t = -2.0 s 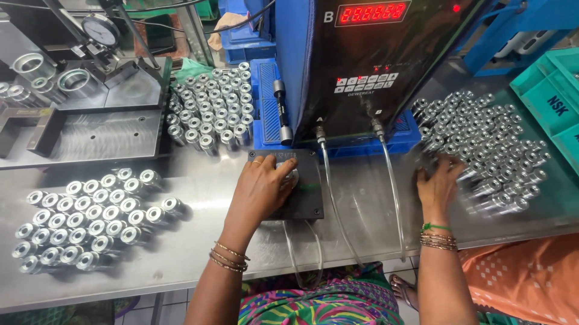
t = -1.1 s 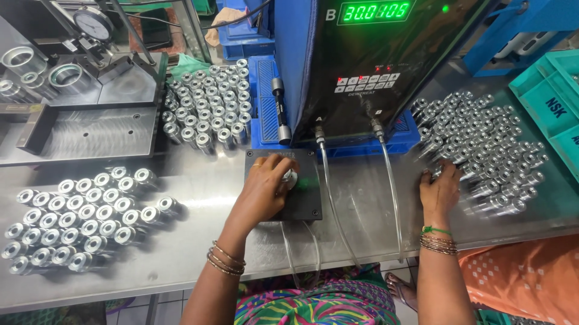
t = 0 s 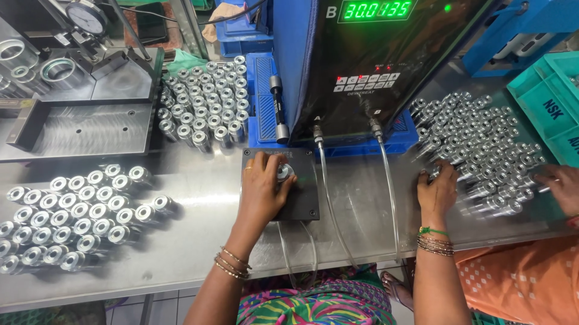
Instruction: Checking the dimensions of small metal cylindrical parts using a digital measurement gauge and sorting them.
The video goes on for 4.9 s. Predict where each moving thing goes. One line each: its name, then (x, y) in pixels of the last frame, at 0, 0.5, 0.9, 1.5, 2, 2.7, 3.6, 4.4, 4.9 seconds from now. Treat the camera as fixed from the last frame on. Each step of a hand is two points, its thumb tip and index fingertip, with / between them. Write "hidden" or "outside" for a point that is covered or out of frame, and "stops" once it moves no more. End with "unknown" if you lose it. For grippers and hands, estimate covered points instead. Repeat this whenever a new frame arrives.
small steel cylindrical part: (284, 172) (283, 172) (284, 174) (284, 172) (286, 173) (284, 172) (266, 153) (189, 136) (183, 139)
small steel cylindrical part: (433, 172) (434, 171) (434, 173) (433, 172) (433, 172) (432, 173) (432, 172) (311, 170) (279, 163)
left hand: (295, 177)/(284, 161) (298, 173)/(284, 161) (293, 175)/(284, 164) (287, 182)/(292, 167) (287, 188)/(296, 166) (295, 172)/(276, 167) (284, 144)/(261, 151) (217, 142)/(201, 142) (212, 145)/(205, 150)
right hand: (424, 173)/(439, 163) (423, 173)/(440, 163) (424, 173)/(439, 163) (423, 173)/(439, 163) (423, 173)/(439, 162) (422, 173)/(439, 162) (422, 173)/(437, 161) (302, 175)/(306, 151) (267, 168)/(272, 147)

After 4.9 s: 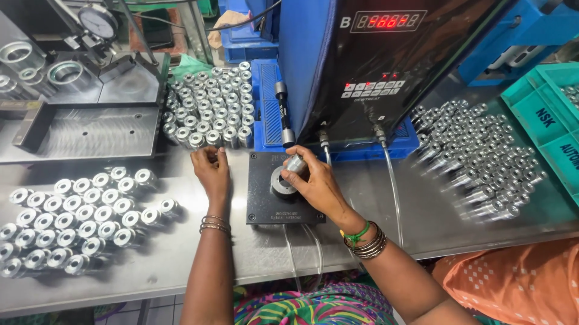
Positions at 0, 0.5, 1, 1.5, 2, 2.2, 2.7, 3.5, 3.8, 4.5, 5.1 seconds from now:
small steel cylindrical part: (294, 167) (282, 179) (290, 178) (290, 178) (292, 175) (292, 176) (291, 176) (289, 174) (238, 155) (216, 220) (283, 189)
small steel cylindrical part: hidden hidden hidden (481, 211) (390, 197) (389, 197) (390, 196) (423, 176) (306, 181) (285, 175) (290, 166)
left hand: (223, 148)/(216, 153) (223, 151)/(219, 155) (244, 156)/(251, 158) (265, 153)/(270, 155) (308, 175)/(287, 166) (301, 181)/(291, 167) (305, 177)/(294, 165) (302, 174)/(285, 169) (257, 145)/(238, 145) (232, 213)/(216, 217) (299, 190)/(281, 182)
right hand: (282, 172)/(287, 151) (279, 186)/(275, 158) (460, 182)/(488, 169) (466, 209)/(494, 205) (380, 200)/(389, 187) (379, 200)/(389, 188) (379, 199)/(389, 187) (408, 173)/(420, 159) (295, 193)/(298, 170) (276, 188)/(274, 161) (296, 218)/(287, 170)

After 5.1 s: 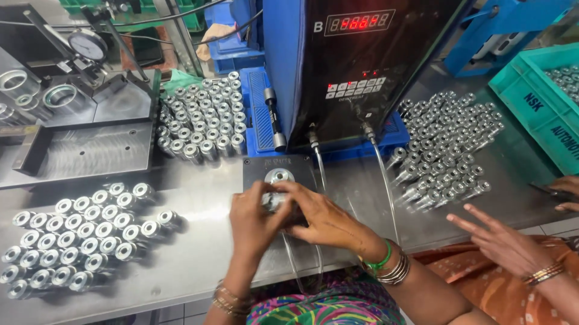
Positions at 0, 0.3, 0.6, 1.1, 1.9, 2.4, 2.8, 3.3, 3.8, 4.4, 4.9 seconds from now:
small steel cylindrical part: (273, 200) (323, 185) (347, 179) (343, 180) (335, 184) (324, 175) (281, 176) (271, 188) (280, 188) stops
small steel cylindrical part: (280, 176) (290, 185) (285, 185) (285, 188) (281, 187) (276, 177) (194, 211) (146, 250) stops
small steel cylindrical part: hidden hidden hidden hidden hidden hidden hidden hidden (407, 181) (401, 184) (387, 192)
left hand: (290, 199)/(272, 193) (318, 191)/(293, 172) (297, 185)/(280, 177) (294, 194)/(292, 179) (285, 195)/(284, 172) (295, 177)/(275, 171) (218, 204)/(200, 205) (193, 209)/(177, 204) (272, 165)/(270, 162) (268, 169)/(267, 167) (285, 174)/(274, 172)
right hand: (288, 228)/(275, 181) (318, 201)/(315, 175) (334, 189)/(339, 166) (330, 189)/(334, 168) (323, 196)/(329, 173) (312, 185)/(318, 158) (269, 188)/(273, 162) (271, 203)/(265, 173) (399, 187)/(407, 175) (394, 187)/(404, 173) (380, 198)/(387, 180)

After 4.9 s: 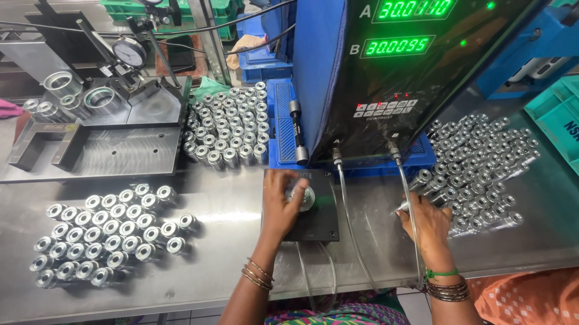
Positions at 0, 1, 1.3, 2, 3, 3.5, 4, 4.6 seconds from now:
small steel cylindrical part: (301, 194) (306, 196) (303, 193) (299, 193) (159, 273) (166, 271) (171, 269) (155, 255)
small steel cylindrical part: (406, 207) (408, 202) (423, 199) (434, 182) (298, 193) (302, 190) stops
small steel cylindrical part: (422, 178) (422, 178) (422, 178) (422, 178) (422, 178) (415, 176) (409, 190) (411, 192)
left hand: (307, 181)/(296, 179) (305, 206)/(311, 183) (313, 197)/(302, 180) (312, 200)/(294, 184) (230, 201)/(217, 196) (191, 255)/(173, 252) (184, 269)/(167, 258) (192, 245)/(182, 240)
right hand: (400, 212)/(408, 195) (397, 207)/(408, 192) (410, 201)/(421, 188) (424, 182)/(429, 169) (292, 214)/(286, 182) (404, 188)/(417, 167) (396, 192)/(410, 180) (399, 194)/(411, 182)

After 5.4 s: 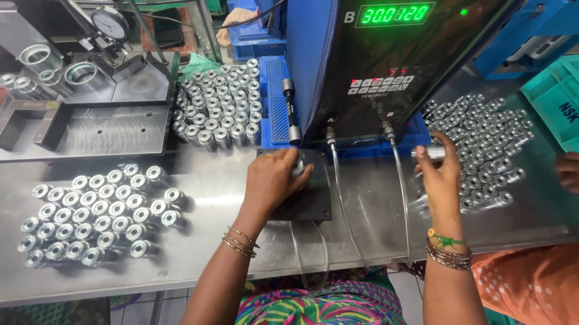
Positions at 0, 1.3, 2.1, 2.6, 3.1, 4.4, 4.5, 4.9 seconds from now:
small steel cylindrical part: (140, 248) (140, 248) (132, 234) (99, 237) (59, 232) hidden hidden hidden
small steel cylindrical part: (296, 166) hidden (155, 176) stops
small steel cylindrical part: (430, 153) (274, 176) (275, 179) (277, 179) (276, 180) (312, 183) (311, 178) (304, 170)
bunch of steel cylindrical parts: (65, 237) (65, 237) (69, 241) (54, 241) (11, 245) hidden hidden (56, 270)
left hand: (310, 166)/(292, 159) (204, 164)/(184, 157) (156, 231)/(100, 223) (126, 234)/(76, 227) (94, 227)/(44, 219) (300, 194)/(310, 170) (317, 181)/(302, 158) (313, 167)/(292, 164)
right hand: (418, 149)/(430, 132) (280, 184)/(271, 155) (274, 185)/(276, 161) (276, 186)/(278, 163) (274, 185)/(277, 161) (423, 216)/(429, 217) stops

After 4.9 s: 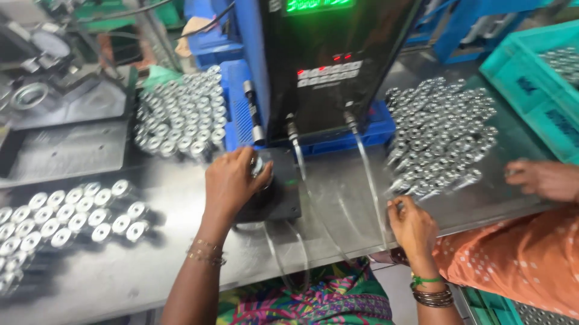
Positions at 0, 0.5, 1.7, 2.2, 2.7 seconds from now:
small steel cylindrical part: (256, 165) (184, 174) hidden hidden hidden
left hand: (269, 162)/(248, 161) (199, 172)/(174, 165) (149, 245)/(150, 251) (198, 216)/(194, 216) unknown
right hand: (389, 203)/(395, 203) (385, 203)/(391, 204) (197, 303)/(206, 288) outside outside

